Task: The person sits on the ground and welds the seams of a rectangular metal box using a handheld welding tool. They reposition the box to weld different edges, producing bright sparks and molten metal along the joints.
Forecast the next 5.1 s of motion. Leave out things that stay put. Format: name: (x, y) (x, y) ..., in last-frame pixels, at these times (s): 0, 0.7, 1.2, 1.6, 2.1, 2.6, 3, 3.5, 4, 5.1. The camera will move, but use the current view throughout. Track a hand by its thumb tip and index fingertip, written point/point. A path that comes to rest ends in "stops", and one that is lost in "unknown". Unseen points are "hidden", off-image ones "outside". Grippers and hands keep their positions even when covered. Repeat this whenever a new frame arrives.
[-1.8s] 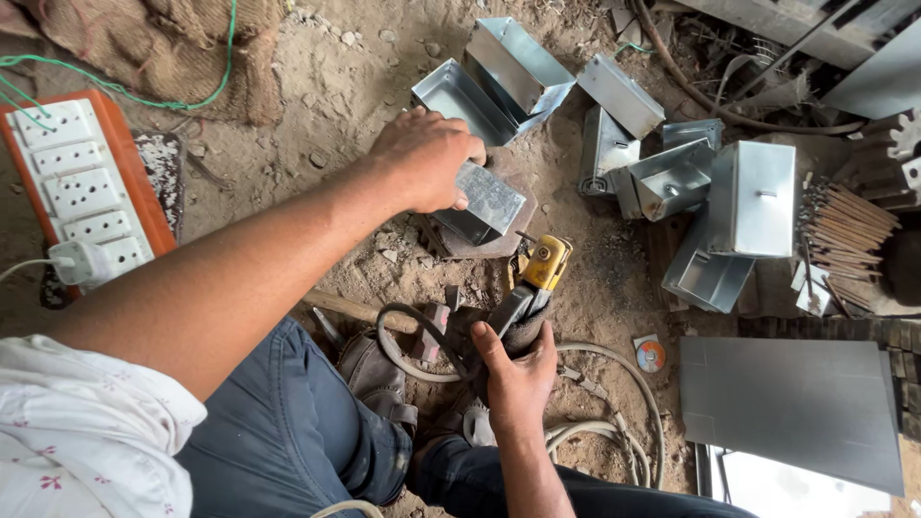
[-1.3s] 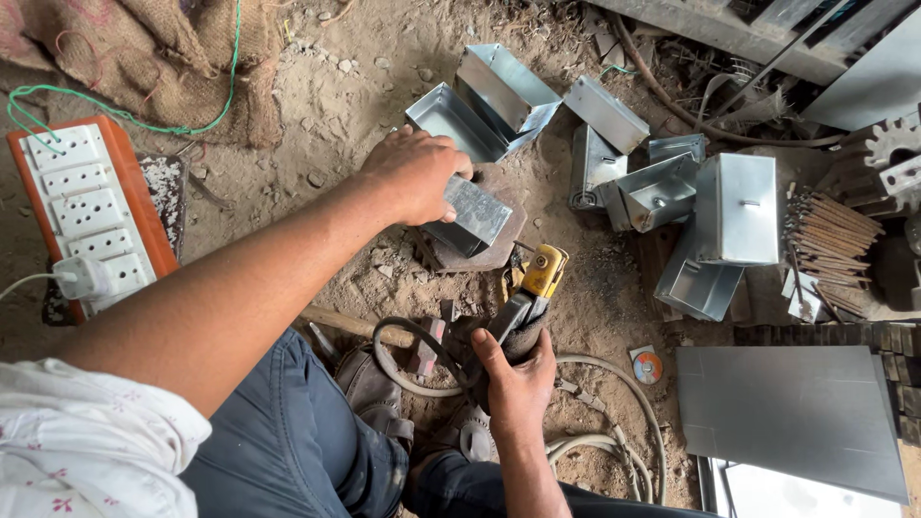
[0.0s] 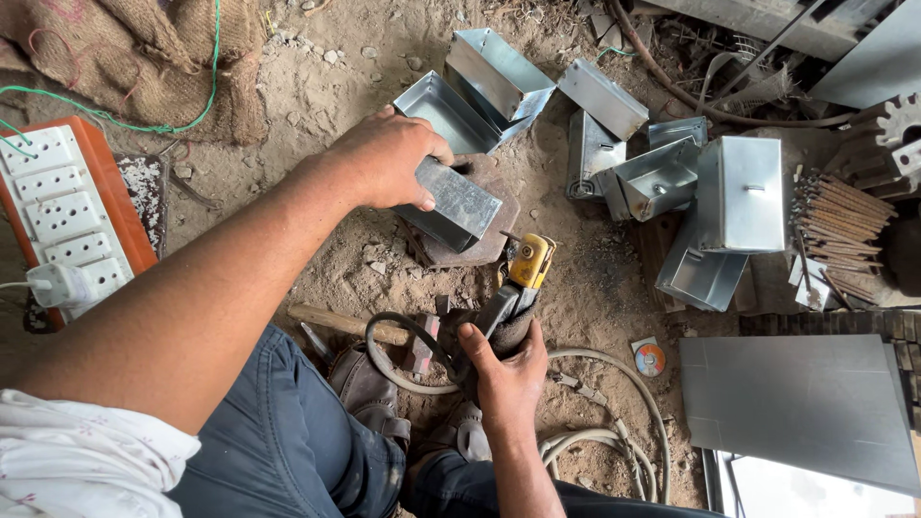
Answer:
yellow and black welding electrode holder with dark cloth grip: (511, 295) (502, 302) (500, 298) (501, 296) (516, 293) (522, 321) (522, 303) (524, 301) (524, 300) (522, 290)
left hand: (427, 213)/(447, 162) (425, 211)/(442, 163) (429, 212)/(448, 164) (429, 212)/(448, 165) (427, 212)/(445, 164) (427, 215)/(445, 163) (429, 214)/(446, 162) (431, 214)/(447, 163) (438, 204)/(444, 166) (449, 214)/(453, 147)
right hand: (465, 327)/(491, 319) (459, 335)/(485, 322) (457, 329)/(486, 314) (457, 327)/(484, 310) (474, 324)/(499, 316) (511, 320)/(502, 328) (508, 310)/(504, 312) (507, 311)/(504, 313) (504, 311)/(503, 314) (483, 313)/(504, 309)

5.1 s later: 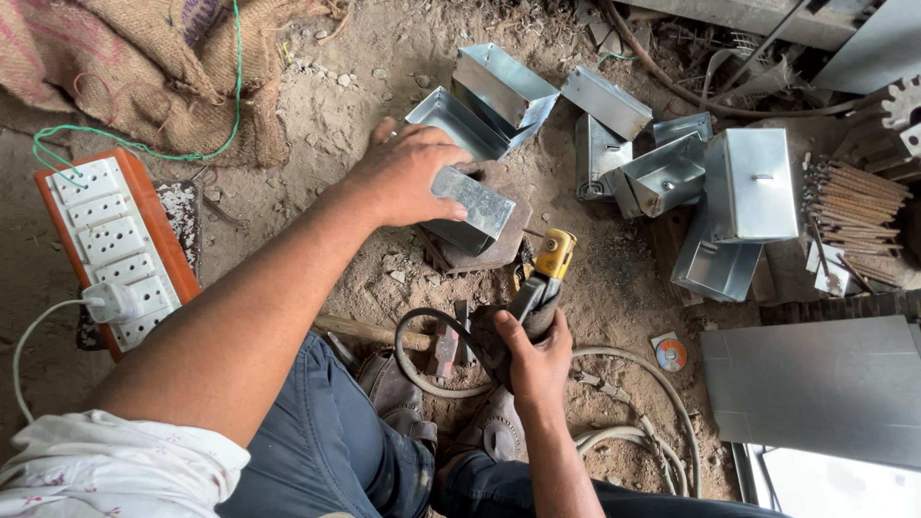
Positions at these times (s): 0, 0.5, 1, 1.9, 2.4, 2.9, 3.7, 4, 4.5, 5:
yellow and black welding electrode holder with dark cloth grip: (538, 291) (525, 291) (520, 289) (515, 289) (549, 292) (542, 309) (593, 337) (579, 338) stops
left hand: (462, 222)/(462, 157) (450, 219)/(442, 133) (448, 214)/(430, 134) (445, 216)/(430, 148) (444, 216)/(427, 149) (448, 213)/(426, 144) (453, 190)/(446, 146) (458, 195)/(453, 152) (465, 197)/(461, 154) (463, 198)/(459, 156)
right hand: (501, 315)/(522, 311) (490, 321)/(514, 300) (484, 319)/(509, 306) (480, 320)/(509, 302) (521, 311)/(529, 305) (530, 314)/(507, 318) (580, 337)/(577, 349) (566, 344)/(595, 360) (566, 345)/(603, 361) (567, 345)/(596, 362)

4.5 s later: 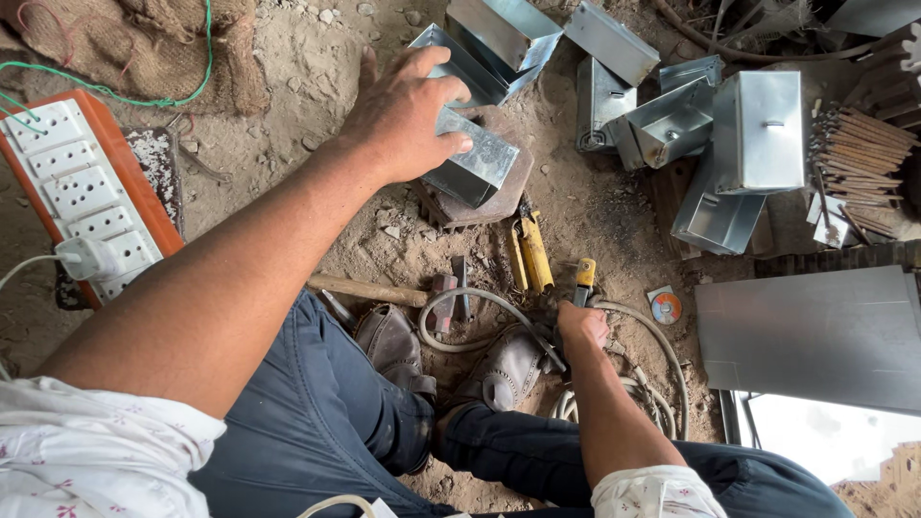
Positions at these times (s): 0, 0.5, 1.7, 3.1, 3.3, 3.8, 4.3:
rectangular galvanized metal box: (463, 155) (466, 153) (465, 152) (436, 139) (457, 154) stops
yellow and black welding electrode holder with dark cloth grip: (580, 299) (583, 297) (567, 270) (555, 256) (558, 259) (552, 259) (549, 259)
left hand: (467, 146)/(462, 98) (465, 148)/(460, 101) (467, 154)/(461, 118) (520, 135)/(500, 149) (467, 89)/(448, 92) (482, 125)/(463, 121) (481, 130)/(471, 125)
right hand: (564, 304)/(600, 319) (565, 303)/(592, 321) (554, 298)/(536, 295) (534, 290)/(533, 276) (537, 289)/(537, 275) (529, 286)/(530, 269) (528, 284)/(528, 269)

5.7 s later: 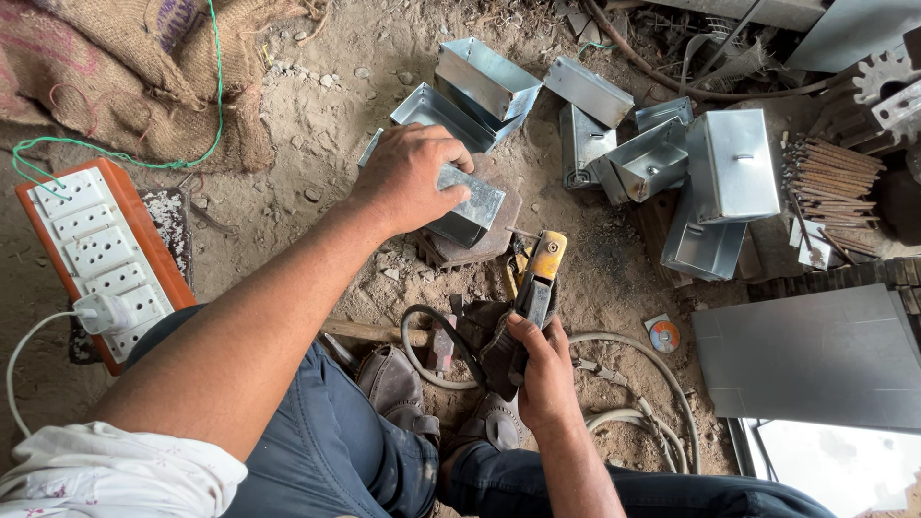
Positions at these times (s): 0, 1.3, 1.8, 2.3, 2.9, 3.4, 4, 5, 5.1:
yellow and black welding electrode holder with dark cloth grip: (535, 292) (537, 293) (534, 292) (531, 292) (533, 290) (531, 291) (529, 289) (558, 285) (549, 272)
left hand: (465, 197)/(459, 174) (443, 214)/(404, 118) (445, 213)/(409, 126) (445, 214)/(410, 129) (453, 217)/(430, 145) stops
right hand: (517, 321)/(519, 308) (522, 321)/(515, 305) (520, 320)/(513, 304) (519, 320)/(514, 302) (522, 316)/(516, 304) (511, 315)/(522, 304) (506, 315)/(523, 301) (550, 288)/(553, 293) (540, 283)/(559, 289)

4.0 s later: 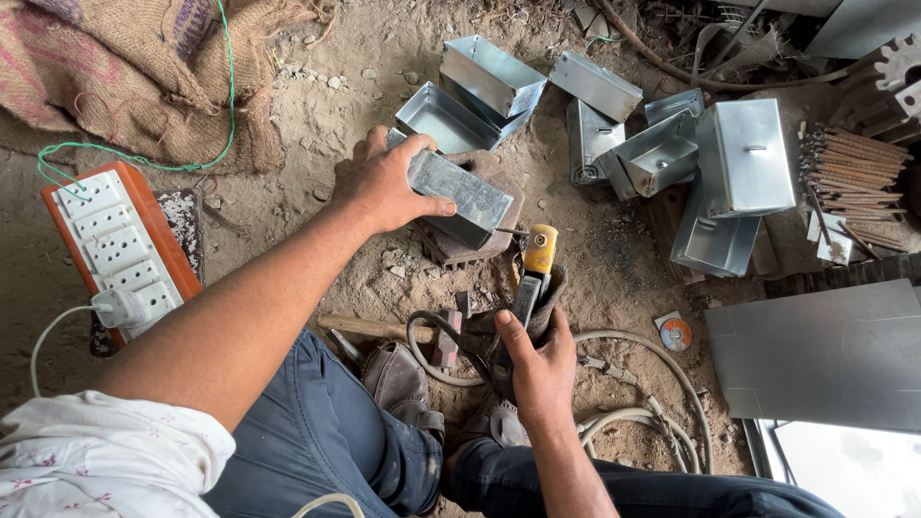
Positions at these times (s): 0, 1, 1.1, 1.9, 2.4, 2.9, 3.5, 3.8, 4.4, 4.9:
yellow and black welding electrode holder with dark cloth grip: (528, 289) (562, 285) (554, 273) (547, 265) (545, 266) (545, 269) stops
right hand: (505, 315)/(523, 302) (553, 289)/(557, 294) (544, 284)/(564, 290) (528, 291)/(559, 282) (528, 295)/(558, 283) (527, 298)/(560, 285) (523, 298)/(555, 283) stops

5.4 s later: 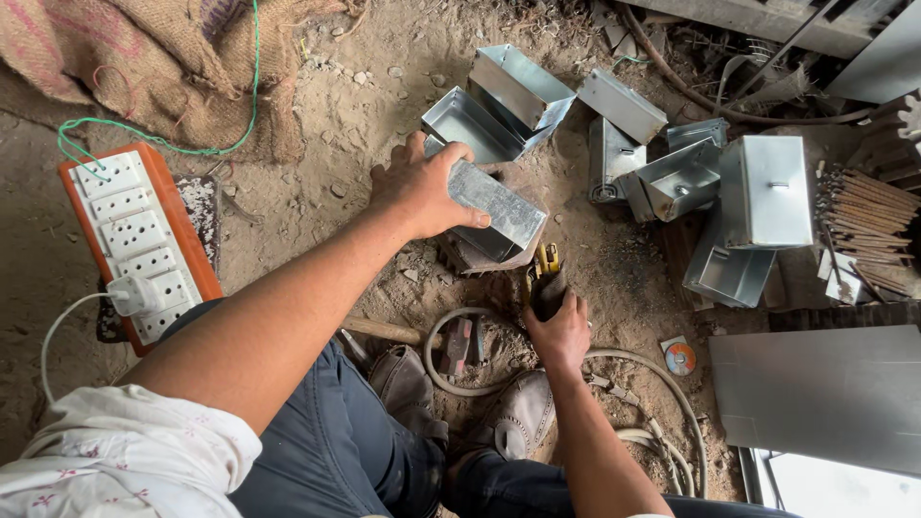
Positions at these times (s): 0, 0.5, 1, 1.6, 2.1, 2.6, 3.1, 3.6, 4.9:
yellow and black welding electrode holder with dark cloth grip: (547, 285) (551, 285) (559, 285) (555, 285) (552, 288) (564, 283) (573, 321) (545, 305) (541, 304)
right hand: (530, 315)/(569, 298) (534, 313)/(564, 299) (535, 309)/(570, 298) (536, 311)/(561, 305) (530, 316)/(573, 292) (540, 306)/(579, 293) (545, 354)/(563, 333) (519, 338)/(550, 312) (515, 340)/(554, 312)

